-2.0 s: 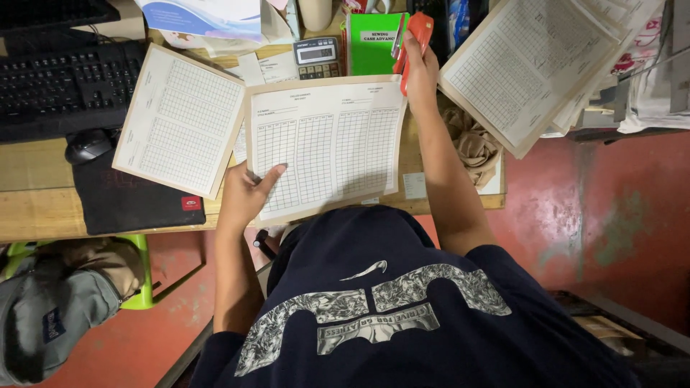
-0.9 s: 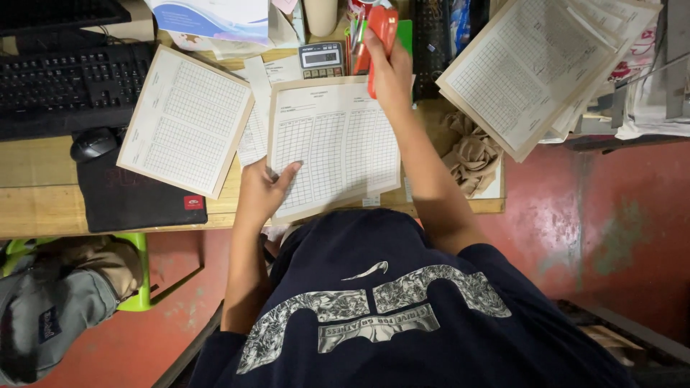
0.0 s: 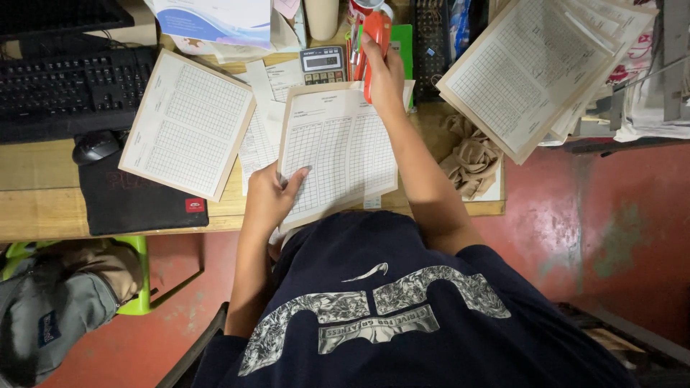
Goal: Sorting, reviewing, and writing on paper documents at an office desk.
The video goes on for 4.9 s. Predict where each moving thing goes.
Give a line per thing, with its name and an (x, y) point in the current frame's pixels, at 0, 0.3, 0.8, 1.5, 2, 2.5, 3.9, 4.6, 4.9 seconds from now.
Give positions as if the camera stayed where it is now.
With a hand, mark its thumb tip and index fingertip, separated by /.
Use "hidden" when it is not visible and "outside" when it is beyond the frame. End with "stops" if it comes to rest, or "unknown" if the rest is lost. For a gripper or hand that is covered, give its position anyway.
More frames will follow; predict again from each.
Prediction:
red stapler: (374, 52) (375, 53) (361, 49) (343, 50) (350, 56) (434, 140) (431, 170) stops
record form on brown cardboard: (340, 151) (341, 152) (349, 151) (358, 150) (357, 153) (262, 156) (124, 124) (211, 137) (211, 137)
small white paper slip: (261, 88) (261, 88) (261, 88) (261, 88) (261, 88) (261, 88) (261, 88) (276, 102) (259, 158)
left hand: (307, 171)/(283, 189) (307, 171)/(284, 191) (315, 169)/(307, 174) (328, 170)/(324, 167) (333, 170)/(325, 166) (233, 189)/(228, 194) (124, 180)/(135, 180) (174, 173)/(125, 174) (265, 161)/(253, 133)
right hand: (366, 38)/(367, 62) (365, 40)/(370, 66) (354, 35)/(342, 47) (334, 32)/(328, 52) (344, 39)/(338, 61) (424, 141)/(443, 129) (262, 127)/(280, 104) (268, 115)/(279, 102) (267, 158)/(259, 141)

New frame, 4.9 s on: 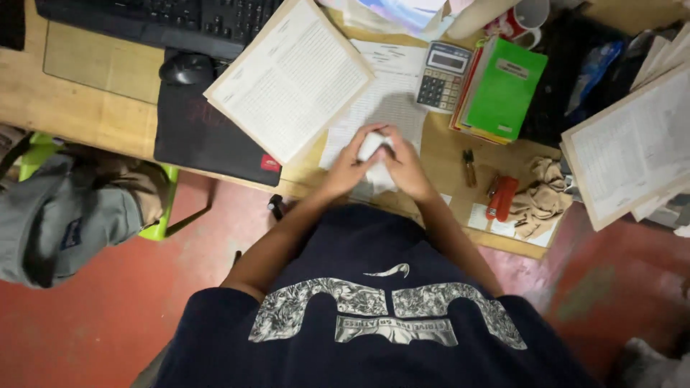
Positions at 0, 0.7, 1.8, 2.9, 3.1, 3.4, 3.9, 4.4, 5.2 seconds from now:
record form on brown cardboard: (289, 79) (289, 79) (289, 79) (289, 79) (289, 79) (289, 79) (281, 84) (252, 90) (365, 57)
left hand: (382, 155)/(378, 122) (438, 183)/(445, 174) (287, 187)/(295, 189) (243, 189)/(226, 186) (246, 207)/(228, 194) (277, 159)/(233, 140) (246, 113)/(199, 107) (192, 107)/(161, 93) (276, 76)/(276, 64)
right hand: (375, 149)/(373, 130) (452, 199)/(439, 188) (418, 180)/(437, 161) (411, 183)/(431, 168) (412, 184)/(432, 170) (413, 183)/(433, 170) (411, 190)/(433, 174) (410, 186)/(425, 171) (412, 111)/(420, 102)

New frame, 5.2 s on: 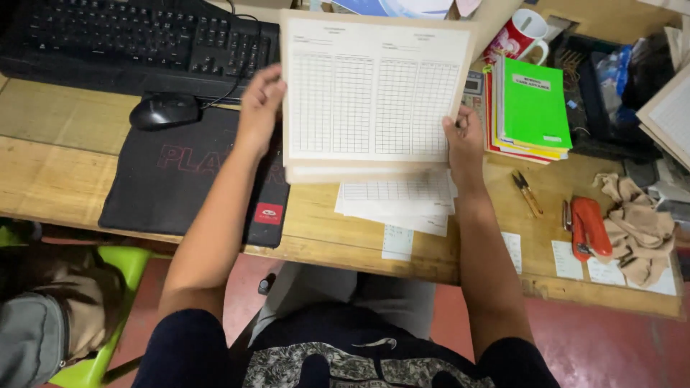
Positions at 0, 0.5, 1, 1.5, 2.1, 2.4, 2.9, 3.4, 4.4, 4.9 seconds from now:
red stapler: (588, 228) (588, 228) (588, 228) (588, 228) (588, 228) (588, 228) (582, 222) (587, 210) stops
record form on brown cardboard: (375, 88) (436, 75) (524, 76) (510, 86) hidden hidden hidden hidden hidden hidden
record form on brown cardboard: (367, 172) (352, 138) (363, 123) (365, 114) (347, 129) (297, 84) (209, 129) (172, 99) (141, 80) (213, 75)
blue pen: hidden hidden hidden hidden hidden hidden (292, 122) (292, 122) (310, 71) (376, 70)
yellow thread snips: (527, 194) (527, 194) (527, 194) (527, 194) (527, 194) (524, 189) (551, 193) stops
left hand: (281, 84)/(281, 72) (302, 113)/(289, 88) (293, 114)/(288, 85) (292, 107)/(289, 91) (287, 103)/(277, 94) (234, 74)/(223, 53) (200, 94)/(216, 65) (208, 91)/(220, 61) (193, 84)/(202, 56) (208, 80)/(228, 61)
right hand: (445, 120)/(451, 110) (470, 111)/(478, 99) (498, 114)/(511, 107) (496, 113)/(505, 101) (443, 135)/(441, 133) (534, 191)/(544, 183) (594, 222)/(618, 218) (525, 159)/(529, 149) (318, 99)/(308, 83) (370, 84)/(370, 70)

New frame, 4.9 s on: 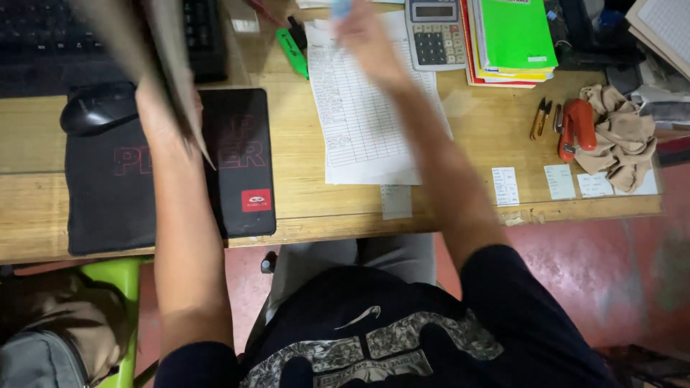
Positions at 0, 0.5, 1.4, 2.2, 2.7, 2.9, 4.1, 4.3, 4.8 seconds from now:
record form on brown cardboard: (151, 54) (271, 59) (130, 61) (127, 82) (121, 74) stops
blue pen: (341, 11) (479, 62) (458, 40) (485, 38) (482, 38) (481, 39) stops
left hand: (147, 62)/(163, 32) (200, 53)/(221, 44) (156, 69)/(168, 39) (154, 69)/(165, 38) (154, 75)/(161, 42) (152, 72)/(158, 42) (144, 66)/(152, 31) (140, 65)/(147, 31) (145, 67)/(150, 30)
right hand: (338, 30)/(335, 13) (459, 45)/(462, 41) (458, 28)/(462, 25) (482, 25)/(482, 23) (478, 34)/(480, 25) (476, 35)/(479, 25) (473, 36)/(474, 29) stops

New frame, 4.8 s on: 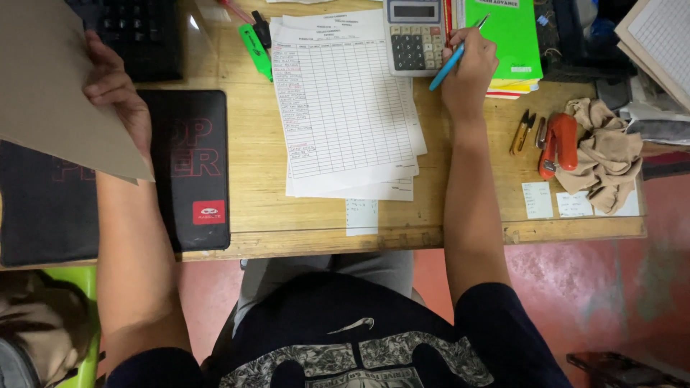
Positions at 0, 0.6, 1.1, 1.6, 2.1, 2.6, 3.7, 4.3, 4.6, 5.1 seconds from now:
record form on brown cardboard: (54, 86) (61, 94) (61, 103) (63, 97) (55, 96) (49, 103) (47, 98) (41, 94) stops
blue pen: (456, 56) (459, 59) (460, 61) (457, 64) (458, 64) (456, 64) (444, 64) (433, 67) stops
left hand: (84, 73)/(88, 33) (88, 76)/(94, 36) (93, 77)/(101, 35) (90, 74)/(100, 41) (88, 80)/(94, 45) (84, 77)/(93, 41) (82, 75)/(90, 36) stops
right hand: (454, 51)/(452, 44) (461, 37)/(456, 41) (462, 39)/(456, 41) (461, 41)/(457, 42) (463, 43)/(456, 47) (460, 42)/(455, 46) (450, 46)/(449, 43) (431, 49)/(435, 41) stops

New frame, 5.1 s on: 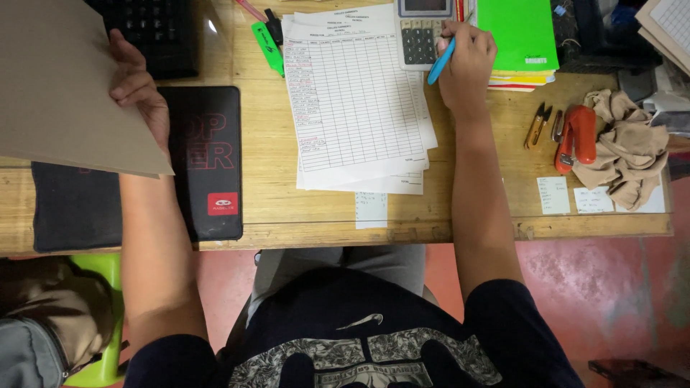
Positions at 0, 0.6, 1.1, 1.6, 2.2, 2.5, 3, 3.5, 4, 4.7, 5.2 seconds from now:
record form on brown cardboard: (65, 88) (62, 88) (66, 88) (69, 93) (70, 102) (66, 103) (67, 109) stops

